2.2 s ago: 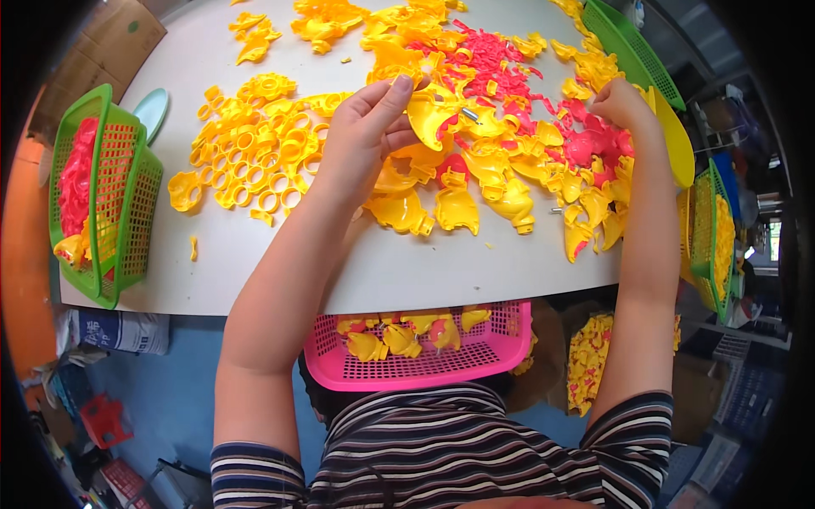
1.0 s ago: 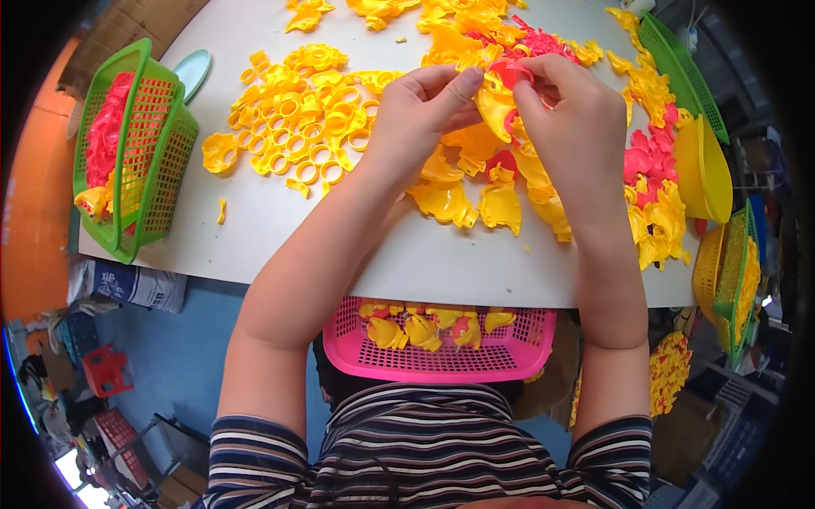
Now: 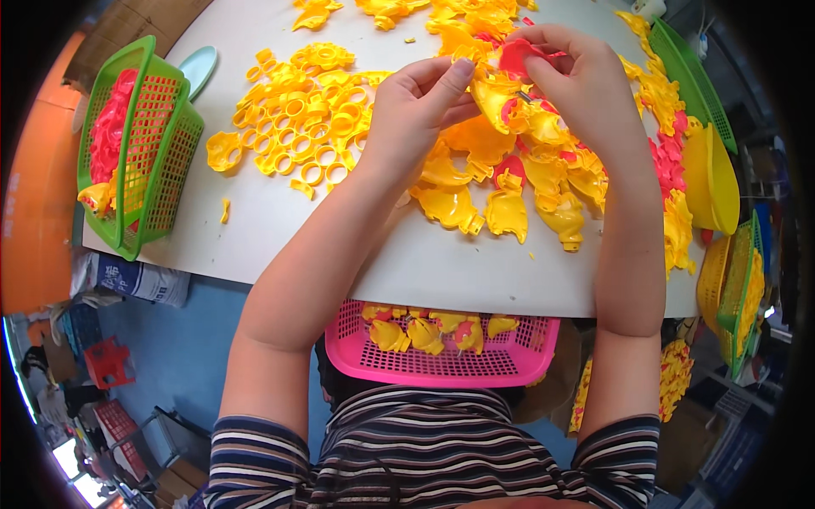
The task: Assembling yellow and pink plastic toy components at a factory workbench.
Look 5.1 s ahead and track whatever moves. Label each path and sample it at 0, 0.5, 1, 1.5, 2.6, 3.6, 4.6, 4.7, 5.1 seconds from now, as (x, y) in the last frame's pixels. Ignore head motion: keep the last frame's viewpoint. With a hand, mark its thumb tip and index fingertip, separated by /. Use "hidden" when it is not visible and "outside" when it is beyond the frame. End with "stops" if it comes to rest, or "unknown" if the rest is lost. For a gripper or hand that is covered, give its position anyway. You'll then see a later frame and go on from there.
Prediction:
yellow toy shell half with metal pin: (497, 99) (493, 108) (488, 100) (488, 108) (479, 111) (461, 93) (488, 93) (474, 84) (486, 84)
pink oval toy piece: (518, 56) (495, 69) (495, 60) (487, 76) (481, 73) (479, 89) (461, 75) (452, 72) (461, 86)
left hand: (466, 61)/(475, 69) (473, 66)/(476, 72) (469, 64)/(474, 71) (467, 68)/(471, 76) (474, 75)/(468, 70) (463, 90)/(457, 74) (469, 70)/(471, 66) (467, 70)/(473, 63) (480, 90)/(472, 68)
right hand: (529, 56)/(518, 36) (506, 64)/(498, 42) (510, 62)/(496, 37) (504, 70)/(482, 50) (493, 78)/(496, 68) (492, 88)/(484, 70) (577, 63)/(570, 45) (618, 55)/(620, 49) (623, 74)/(637, 61)

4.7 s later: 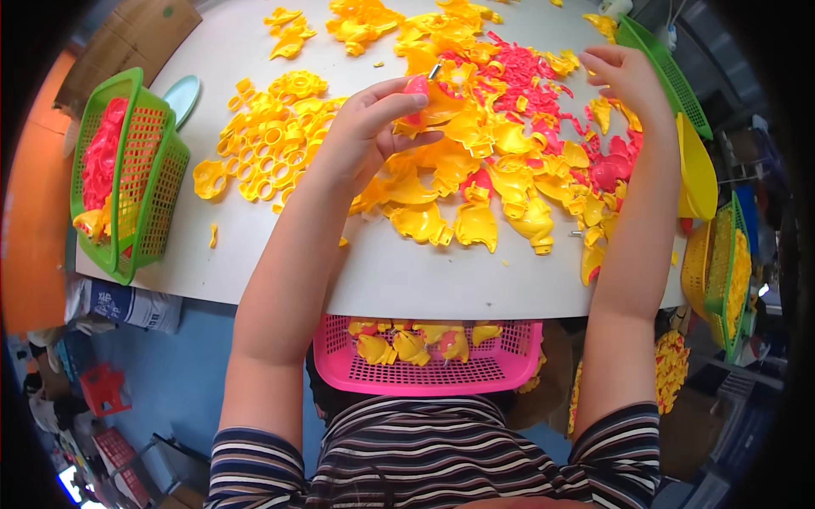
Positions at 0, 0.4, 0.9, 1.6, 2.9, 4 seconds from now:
yellow toy shell half with metal pin: (437, 104) (447, 103) (460, 111) (460, 97) (480, 119) (465, 115)
pink oval toy piece: (415, 94) (424, 107) (428, 111) (428, 98) (490, 140) hidden
yellow toy shell half: (600, 113) (599, 109) (509, 87) (500, 115) (495, 97) (456, 102)
left hand: (428, 92)/(436, 84) (440, 110)/(435, 89) (426, 101)/(463, 87) (439, 100)/(441, 75) (486, 151)/(474, 102) (464, 115)/(457, 81)
right hand: (583, 59)/(586, 52) (593, 77)/(607, 63) (539, 80)/(518, 69) (508, 142)/(503, 96) (522, 131)/(505, 85) (492, 139)/(495, 77)

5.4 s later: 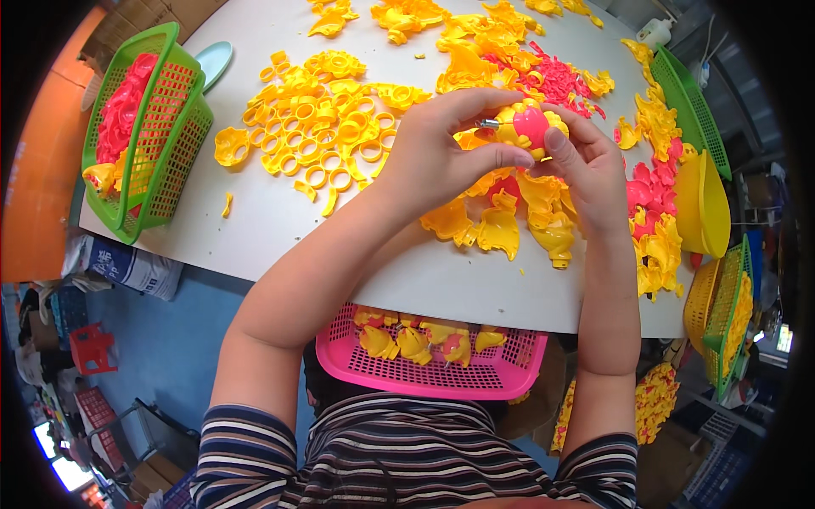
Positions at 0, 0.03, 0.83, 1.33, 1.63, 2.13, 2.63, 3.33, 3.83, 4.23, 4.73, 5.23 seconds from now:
yellow toy shell half with metal pin: (525, 132) (526, 133) (464, 77) (479, 81) (483, 87) (503, 104) (507, 99) (509, 105) (511, 112) (507, 105) (513, 108) (518, 121)
pink oval toy piece: (530, 126) (531, 126) (467, 67) (478, 72) (484, 79) (503, 97) (506, 93) (508, 100) (509, 106) (505, 99) (510, 101) (517, 115)
yellow toy shell half: (525, 111) (526, 111) (478, 60) (493, 65) (495, 70) (514, 86) (518, 82) (520, 88) (520, 94) (518, 89) (521, 91) (527, 106)
small yellow plastic ring: hidden hidden hidden hidden hidden (547, 104) (559, 110) (549, 122) (549, 122) (548, 112) (551, 111) (554, 126)
left hand: (526, 159)/(515, 102) (527, 160)/(516, 102) (476, 84)/(453, 66) (490, 92)/(463, 70) (498, 104)/(465, 76) (512, 126)/(485, 85) (511, 124)/(491, 81) (512, 131)/(492, 81) (514, 136)/(494, 88) (510, 127)/(490, 84) (511, 129)/(495, 86) (517, 141)/(500, 100)
right hand: (549, 129)/(536, 104) (549, 130)/(537, 103) (589, 106)/(592, 101) (542, 72)/(545, 77) (554, 87)/(556, 97) (555, 101)/(543, 103) (560, 120)/(555, 119) (549, 140)/(551, 134) (544, 141)/(548, 110) (550, 125)/(548, 103) (555, 118)/(547, 90) (550, 130)/(547, 106)

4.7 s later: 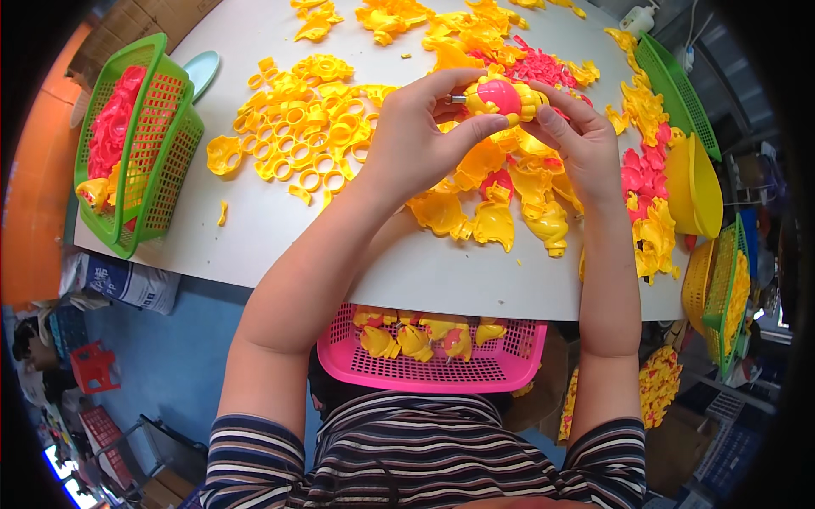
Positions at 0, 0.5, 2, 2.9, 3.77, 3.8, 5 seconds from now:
yellow toy shell half with metal pin: (502, 102) (507, 115) (461, 340) stops
yellow toy shell half: hidden hidden hidden (410, 48) (458, 120) (460, 120) (455, 126)
left hand: (501, 122)/(484, 82) (508, 134)/(489, 95) (365, 48)/(351, 36) (400, 42)/(410, 46) (460, 109)/(454, 93) (458, 109)/(452, 93) (459, 112)/(456, 102)
right hand: (544, 110)/(534, 83) (540, 122)/(535, 99) (563, 93)/(542, 108) (546, 105)/(528, 115) (596, 126)/(598, 126) (597, 127)/(600, 128) (605, 118)/(606, 118)

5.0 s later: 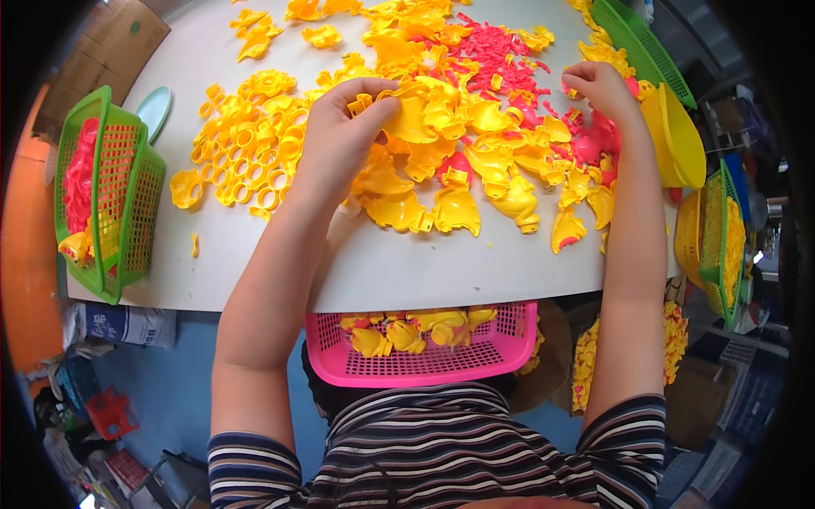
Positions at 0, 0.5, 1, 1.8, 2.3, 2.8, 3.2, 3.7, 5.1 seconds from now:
yellow toy shell half: (402, 115) (406, 110) (413, 107) (395, 106) (396, 105) (396, 106) (403, 106) (402, 112) (424, 117)
left hand: (402, 100)/(400, 89) (402, 98)/(400, 88) (402, 98)/(403, 88) (390, 91)/(390, 80) (390, 90)/(390, 79) (384, 90)/(385, 83) (390, 95)/(391, 87) (391, 100)/(393, 92) (437, 118)/(435, 105)
right hand: (569, 80)/(571, 80) (514, 131)/(518, 126) (553, 114)/(556, 117) (590, 118)/(598, 123) (586, 122)/(593, 124) (527, 30)/(529, 26) (517, 34)/(531, 41) (525, 36)/(537, 39) (471, 125)/(463, 114)

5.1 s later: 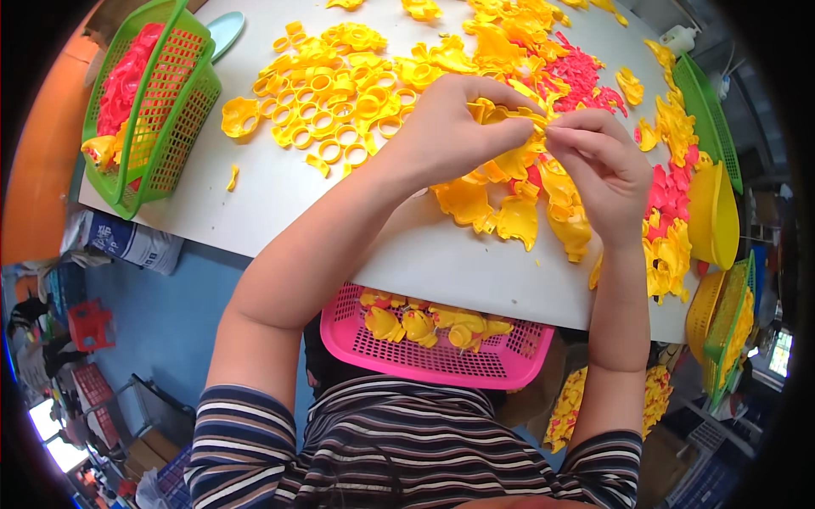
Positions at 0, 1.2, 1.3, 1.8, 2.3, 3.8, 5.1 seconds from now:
yellow toy shell half: (512, 122) (501, 108) (495, 105) (505, 93) (502, 87) (525, 92) (536, 121)
small metal pin: (548, 125) (537, 124) (536, 124) (536, 87) (535, 72) (546, 53) (573, 126)
left hand: (527, 128)/(524, 114) (534, 125)/(523, 102) (526, 123)/(518, 101) (500, 75)/(506, 62) (505, 86)/(502, 65) (533, 119)/(522, 73) (524, 94)/(528, 83)
right hand: (556, 145)/(553, 133) (548, 139)/(544, 127) (540, 135)/(535, 123) (656, 139)/(656, 142) (613, 106)/(616, 111) (563, 95)/(568, 86) (663, 170)/(669, 157)

